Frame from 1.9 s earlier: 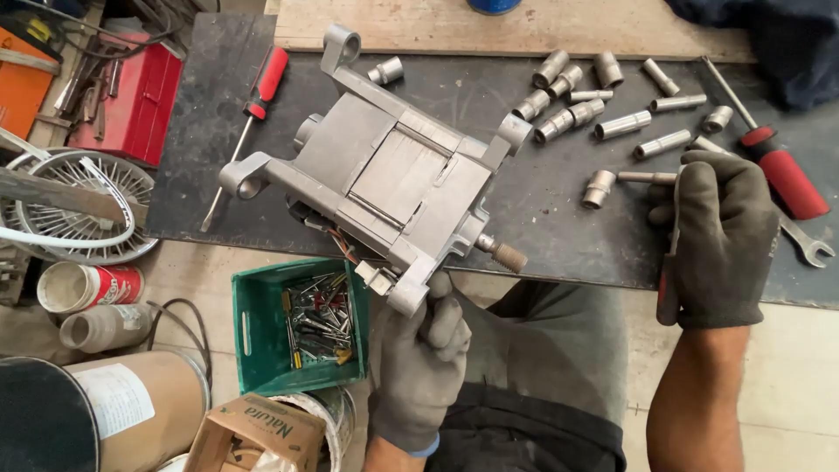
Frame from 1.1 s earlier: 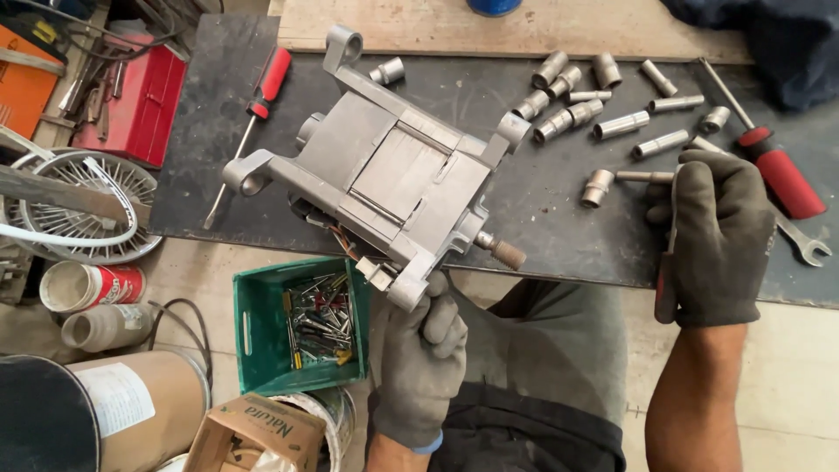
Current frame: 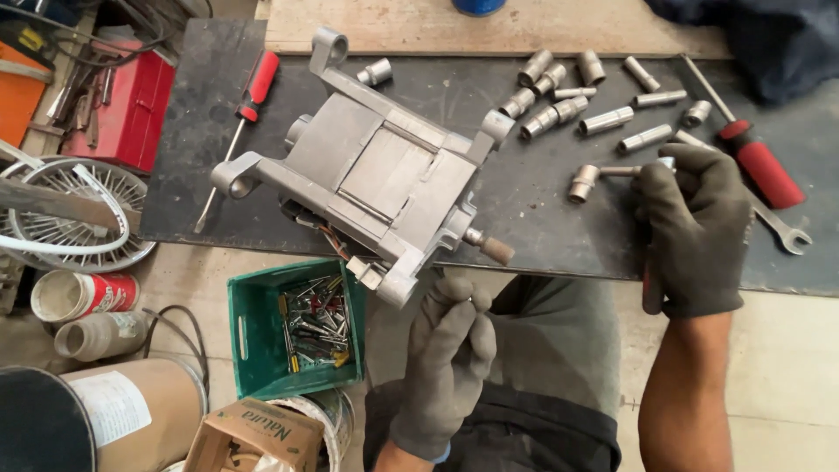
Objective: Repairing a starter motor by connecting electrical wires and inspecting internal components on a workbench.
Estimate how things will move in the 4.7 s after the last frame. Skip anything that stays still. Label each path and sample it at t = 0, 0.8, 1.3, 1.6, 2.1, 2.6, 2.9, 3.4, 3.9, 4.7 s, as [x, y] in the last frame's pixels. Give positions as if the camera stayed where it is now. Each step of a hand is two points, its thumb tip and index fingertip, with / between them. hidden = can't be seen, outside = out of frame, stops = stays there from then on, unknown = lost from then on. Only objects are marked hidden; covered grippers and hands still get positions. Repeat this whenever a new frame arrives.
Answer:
red-handled ratchet with socket: [652, 243] [588, 368] [580, 363] [585, 365] [593, 355] [586, 364] [594, 387] [571, 378] [554, 390] [566, 384]
small screw: [469, 300] [518, 338] [526, 337] hidden hidden hidden hidden hidden [532, 355] [544, 346]
left hand: [467, 304]/[470, 291] [520, 343]/[515, 330] [517, 343]/[516, 337] [520, 349]/[517, 341] [523, 350]/[519, 344] [523, 355]/[522, 353] [525, 358]/[527, 354] [530, 354]/[530, 349] [543, 366]/[529, 345] [548, 347]/[545, 340]
right hand: [655, 165]/[666, 152] [600, 309]/[559, 295] [594, 324]/[566, 297] [592, 337]/[578, 310] [594, 350]/[585, 321] [603, 359]/[583, 324] [602, 364]/[583, 331] [570, 337]/[555, 315] [555, 341]/[531, 328] [571, 329]/[543, 313]

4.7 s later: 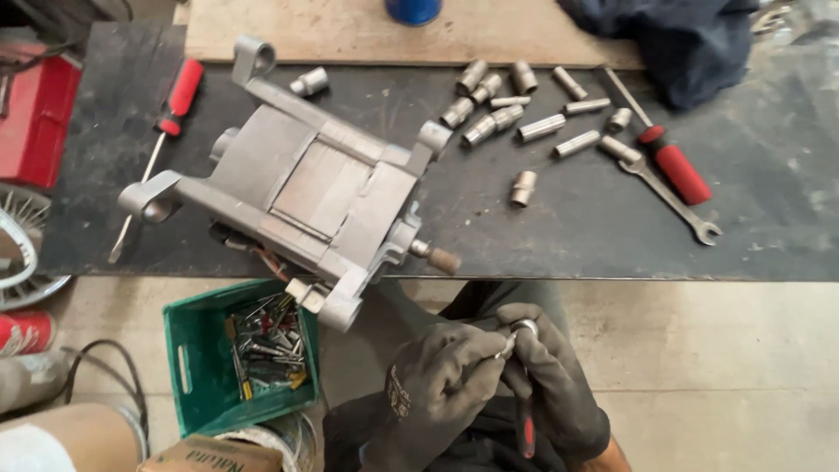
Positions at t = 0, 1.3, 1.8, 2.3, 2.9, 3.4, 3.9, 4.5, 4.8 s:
red-handled ratchet with socket: [524, 387] [713, 197] [695, 131] [679, 126] [640, 113] [640, 113] [640, 113] hidden hidden
grey plastic connector bracket: [319, 291] [319, 291] [319, 291] [319, 291] [309, 324] [308, 312] [327, 305] [320, 315] [321, 311]
white wire connector: [305, 295] [305, 295] [305, 295] [305, 295] [291, 317] [296, 314] [315, 303] [302, 309] [305, 305]
left hand: [505, 354]/[501, 347] [419, 380]/[438, 369] unknown
right hand: [526, 331]/[498, 317] [710, 155]/[713, 104] [673, 71]/[680, 47] [594, 102]/[605, 77] [410, 276]/[417, 219] [335, 361]/[325, 323] [346, 319]/[366, 297] [325, 329]/[336, 292] [328, 321]/[341, 306]

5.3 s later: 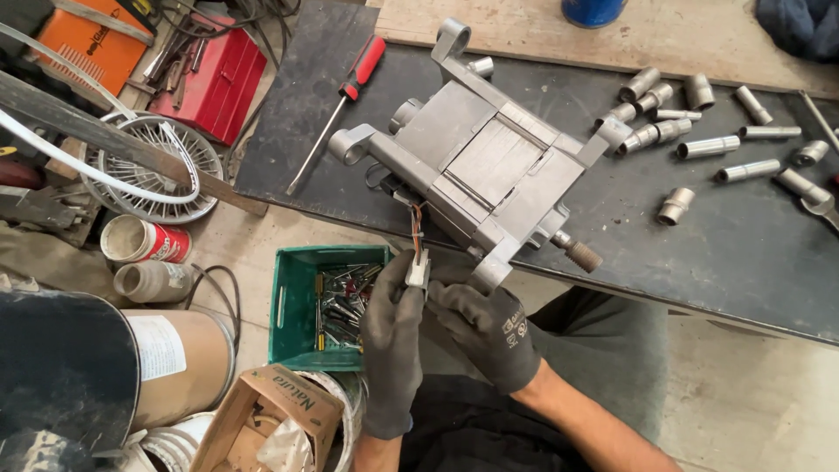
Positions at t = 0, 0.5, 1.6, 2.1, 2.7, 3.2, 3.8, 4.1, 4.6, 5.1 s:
grey plastic connector bracket: [426, 277] [426, 273] [445, 292] [426, 294] [411, 294] [411, 293] [417, 286] [420, 283] [457, 282] [458, 283]
white wire connector: [417, 270] [419, 268] [437, 274] [414, 277] [404, 274] [402, 276] [421, 273] [421, 271] [436, 274] [436, 271]
left hand: [414, 288]/[410, 251] [415, 291]/[407, 261] [408, 294]/[401, 275] [413, 308]/[402, 276] [403, 295]/[403, 264] [408, 294]/[398, 272] [423, 297]/[403, 269] [427, 298]/[407, 273] [421, 297]/[406, 280] [417, 290]/[407, 272]
right hand: [432, 299]/[443, 310] [445, 302]/[439, 303] [449, 297]/[436, 285] [427, 306]/[432, 290] [414, 309]/[411, 297] [414, 304]/[416, 279] [428, 311]/[433, 322] [435, 296]/[434, 317] [441, 299]/[457, 265] [442, 290]/[441, 296]

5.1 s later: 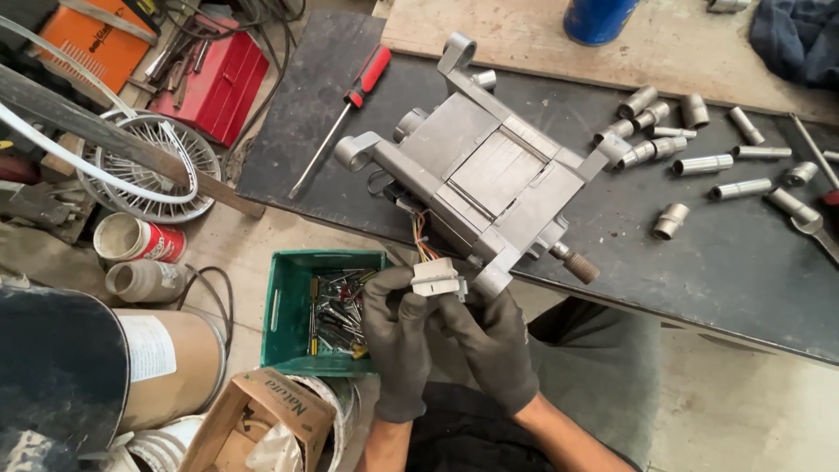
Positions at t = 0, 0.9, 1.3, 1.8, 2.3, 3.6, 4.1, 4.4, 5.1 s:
grey plastic connector bracket: [458, 288] [440, 297] [435, 287] [422, 293] [417, 292] [419, 292] [409, 290] stops
white wire connector: [435, 277] [427, 282] [420, 276] [417, 279] [411, 279] [415, 279] [403, 278] stops
left hand: [416, 295]/[407, 277] [405, 292]/[414, 264] [412, 268]/[406, 249] [376, 280]/[392, 258] [407, 311]/[381, 276] [396, 291]/[397, 288] [399, 305]/[379, 283] [401, 305]/[388, 271] [406, 298]/[403, 260]
right hand: [441, 296]/[440, 302] [427, 305]/[433, 252] [430, 282]/[418, 246] [428, 303]/[432, 250] [446, 296]/[396, 271] [435, 301]/[419, 305] [417, 313]/[409, 287] [413, 314]/[417, 285] [424, 307]/[417, 288]

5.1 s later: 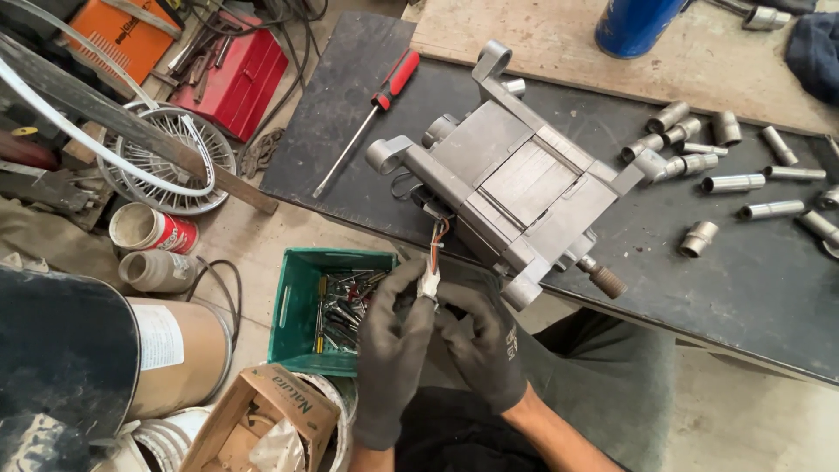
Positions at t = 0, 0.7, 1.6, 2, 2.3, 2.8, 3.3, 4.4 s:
silver electric motor: [522, 178] [522, 178] [522, 178] [522, 178] [522, 178] [522, 178] [534, 183] [551, 178]
grey plastic connector bracket: [433, 299] [426, 334] [460, 47] outside stops
white wire connector: [429, 282] [465, 276] [465, 276] [465, 276] [465, 276] [473, 275] [474, 309] hidden
left hand: [428, 302]/[425, 264] [410, 327]/[415, 307] [376, 19]/[379, 11] outside outside [501, 304]/[467, 253] [487, 327]/[477, 295] [538, 270]/[529, 260]
right hand: [444, 312]/[438, 293] [441, 344]/[432, 342] unknown

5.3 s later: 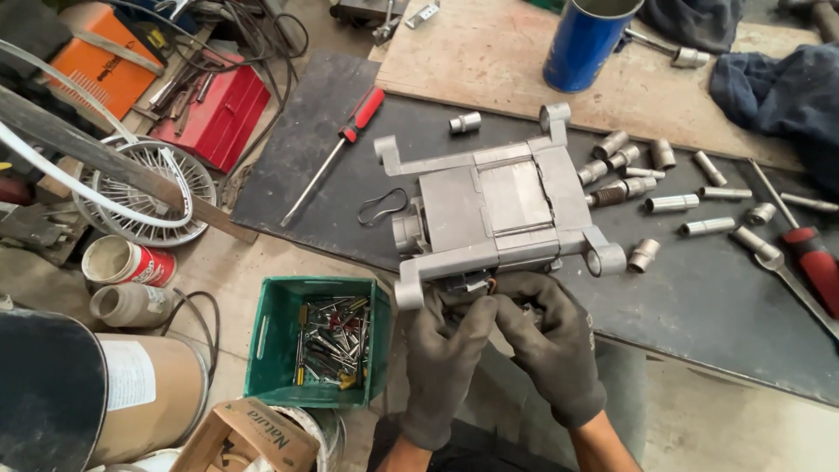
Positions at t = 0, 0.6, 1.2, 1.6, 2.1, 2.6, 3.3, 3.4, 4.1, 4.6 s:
left hand: [488, 303]/[471, 322] [484, 295]/[479, 286] [477, 295]/[440, 272] [482, 292]/[427, 262] [447, 299]/[425, 279] [451, 297]/[452, 298] [446, 307]/[428, 290] [450, 308]/[430, 288] [451, 295]/[439, 280] [453, 297]/[448, 289]
right hand: [500, 300]/[499, 289] [499, 302]/[499, 294] [488, 308]/[499, 299] [482, 315]/[495, 302] [491, 292]/[498, 292] [511, 297]/[514, 300] [503, 343]/[510, 331] [512, 347]/[521, 317] [488, 317]/[501, 282] [483, 315]/[495, 291]

